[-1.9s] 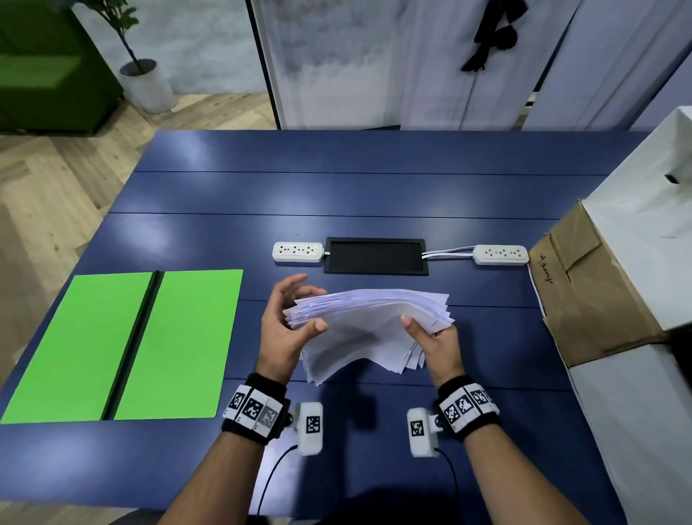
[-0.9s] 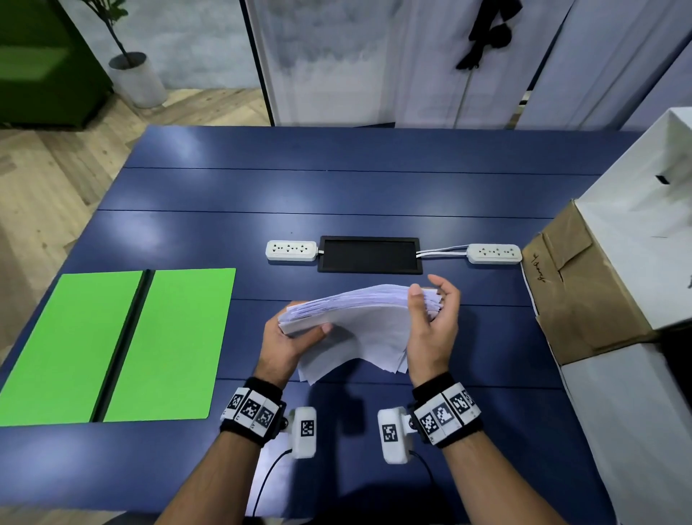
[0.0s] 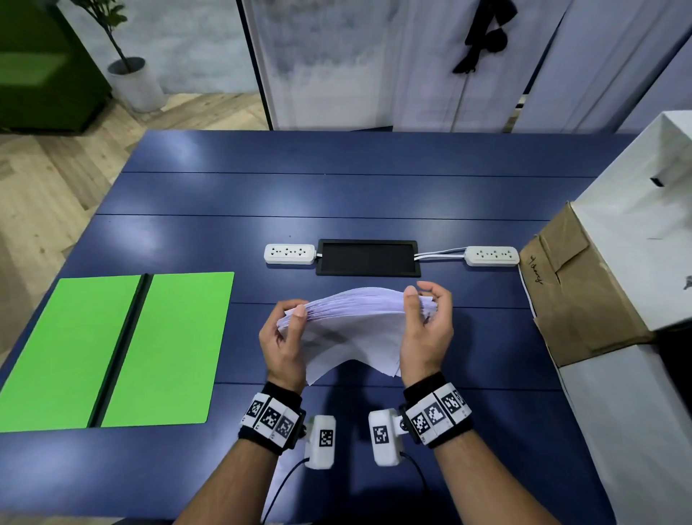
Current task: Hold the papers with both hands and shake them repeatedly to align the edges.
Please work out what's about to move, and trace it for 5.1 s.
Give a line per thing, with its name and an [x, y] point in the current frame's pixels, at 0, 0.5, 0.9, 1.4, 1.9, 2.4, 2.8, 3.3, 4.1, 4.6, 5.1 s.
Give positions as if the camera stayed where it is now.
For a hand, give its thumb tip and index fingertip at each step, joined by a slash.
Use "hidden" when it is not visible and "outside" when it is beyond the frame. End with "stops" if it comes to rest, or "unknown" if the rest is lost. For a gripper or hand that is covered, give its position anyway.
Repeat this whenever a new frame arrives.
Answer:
stack of white papers: [357, 326] [354, 321] [361, 326] [358, 321] [362, 313] [366, 343] [356, 331] [357, 334] [362, 337] [363, 326] [357, 332]
left hand: [297, 307]/[309, 312] [322, 318]/[311, 311] [327, 309]/[328, 291] [342, 301]/[346, 302] [300, 318]/[299, 308] [311, 364]/[311, 353] [307, 360]/[303, 349] [307, 356]/[307, 345] [302, 359]/[300, 349] [307, 355]/[296, 339] [300, 344]/[300, 334]
right hand: [415, 290]/[420, 287] [380, 313]/[420, 279] [392, 306]/[400, 305] [391, 326]/[424, 301] [425, 315]/[429, 300] [409, 359]/[417, 343] [415, 341]/[419, 330] [414, 350]/[414, 340] [408, 354]/[410, 338] [410, 347]/[418, 319] [413, 334]/[423, 330]

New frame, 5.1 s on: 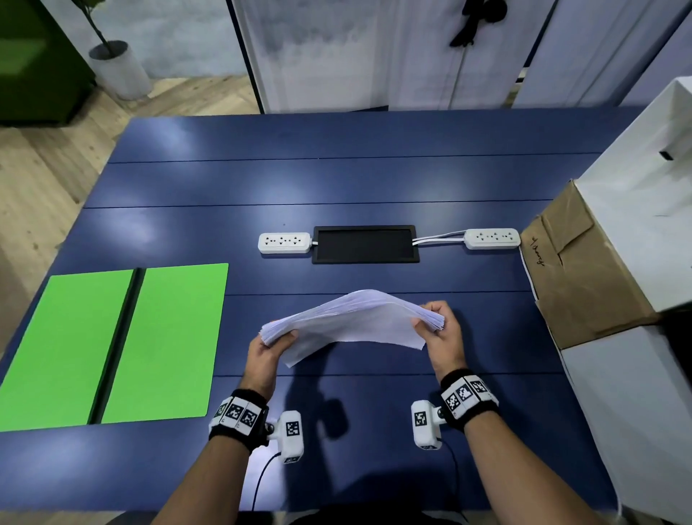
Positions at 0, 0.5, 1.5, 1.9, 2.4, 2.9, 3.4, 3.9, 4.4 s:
left hand: [297, 335]/[297, 326] [301, 351]/[304, 341] [303, 343]/[293, 331] [301, 336]/[294, 328] [305, 345]/[301, 336] [306, 353]/[292, 334] [292, 336]/[289, 329] [281, 331]/[289, 330] [298, 336]/[287, 329]
right hand: [412, 322]/[422, 318] [410, 341]/[412, 324] [411, 336]/[417, 314] [409, 325]/[415, 312] [415, 325]/[417, 312] [423, 313]/[429, 311] [432, 303]/[431, 318] [438, 307]/[429, 310] [422, 308]/[428, 309]

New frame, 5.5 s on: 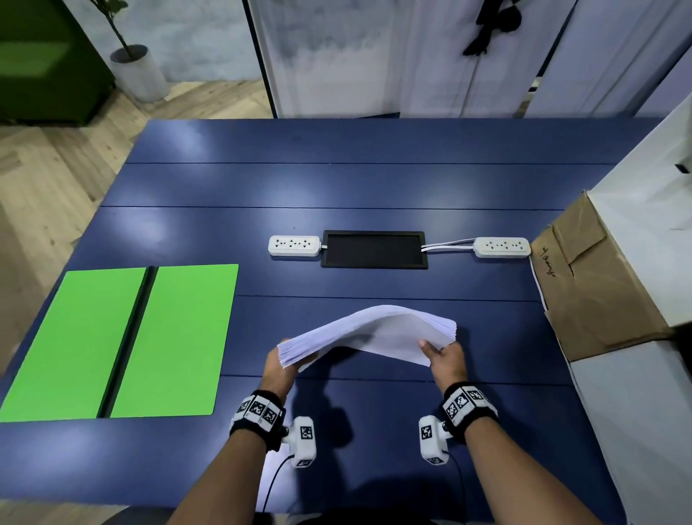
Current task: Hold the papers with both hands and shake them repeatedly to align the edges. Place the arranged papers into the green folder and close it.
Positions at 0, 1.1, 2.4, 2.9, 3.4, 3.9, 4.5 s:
stack of white papers: [369, 331] [386, 307] [361, 323] [359, 316] [359, 305] [353, 322] [336, 358]
left hand: [316, 354]/[309, 344] [349, 308]/[348, 294] [331, 325]/[325, 309] [329, 337]/[327, 317] [334, 342]/[327, 320] [323, 350]/[320, 325] [307, 381]/[301, 365]
right hand: [422, 343]/[423, 335] [410, 332]/[420, 309] [412, 305]/[409, 303] [392, 321]/[400, 304] [387, 333]/[389, 317] [392, 347]/[392, 325] [369, 373]/[368, 353]

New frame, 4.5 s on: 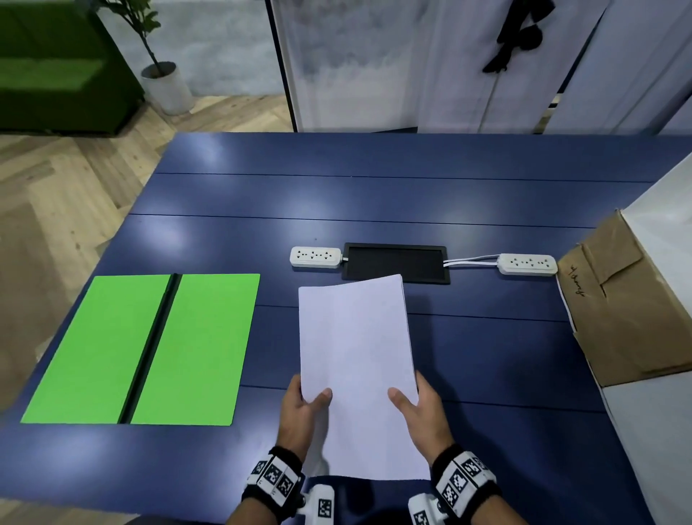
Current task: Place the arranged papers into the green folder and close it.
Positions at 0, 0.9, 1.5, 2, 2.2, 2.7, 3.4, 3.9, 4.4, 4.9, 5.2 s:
stack of white papers: [359, 373] [409, 386] [437, 400] [403, 390] [403, 391] [406, 391] hidden hidden hidden hidden hidden
green folder: [150, 347] [214, 374] [309, 388] [358, 393] [357, 393] [360, 396] [426, 404] [423, 400] [327, 380] [223, 351] [215, 348]
left hand: [329, 396]/[324, 380] [276, 430]/[290, 395] [294, 437]/[282, 387] [337, 439]/[323, 387] [333, 436]/[311, 387] [256, 431]/[246, 436] [409, 425]/[415, 421] [384, 417]/[366, 419] [296, 404]/[272, 397] [220, 375]/[182, 362] [262, 397]/[257, 367]
right hand: [393, 390]/[392, 370] [440, 403]/[444, 381] [468, 416]/[469, 394] [430, 403]/[434, 389] [435, 401]/[446, 395] [458, 418]/[463, 400] [479, 407]/[467, 410] [458, 429]/[463, 411] [434, 420]/[435, 398] [415, 434]/[423, 378] [415, 433]/[425, 376]

